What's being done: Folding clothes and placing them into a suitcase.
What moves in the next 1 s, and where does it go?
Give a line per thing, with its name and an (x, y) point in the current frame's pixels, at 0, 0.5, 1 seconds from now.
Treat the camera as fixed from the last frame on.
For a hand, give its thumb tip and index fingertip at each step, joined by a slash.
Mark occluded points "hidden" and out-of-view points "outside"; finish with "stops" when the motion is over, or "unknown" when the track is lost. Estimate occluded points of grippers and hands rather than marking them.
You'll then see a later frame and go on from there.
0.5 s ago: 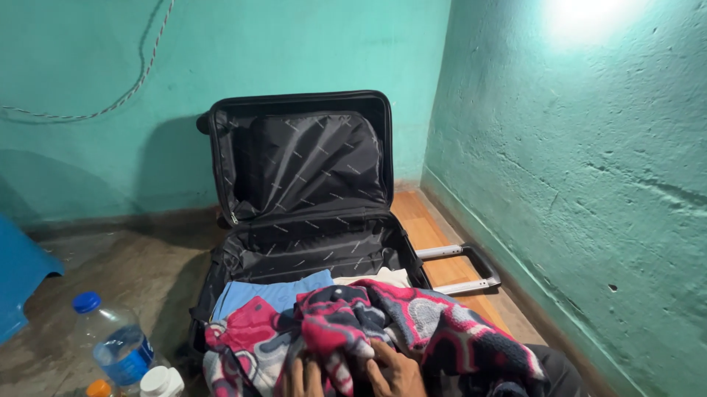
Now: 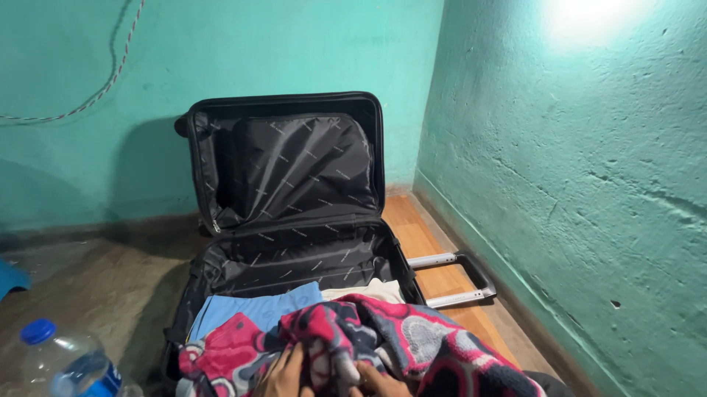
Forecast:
left hand: (306, 386)/(298, 338) (297, 392)/(297, 346) (291, 363)/(299, 335)
right hand: (355, 388)/(359, 362) (370, 382)/(376, 351) (372, 383)/(369, 357)

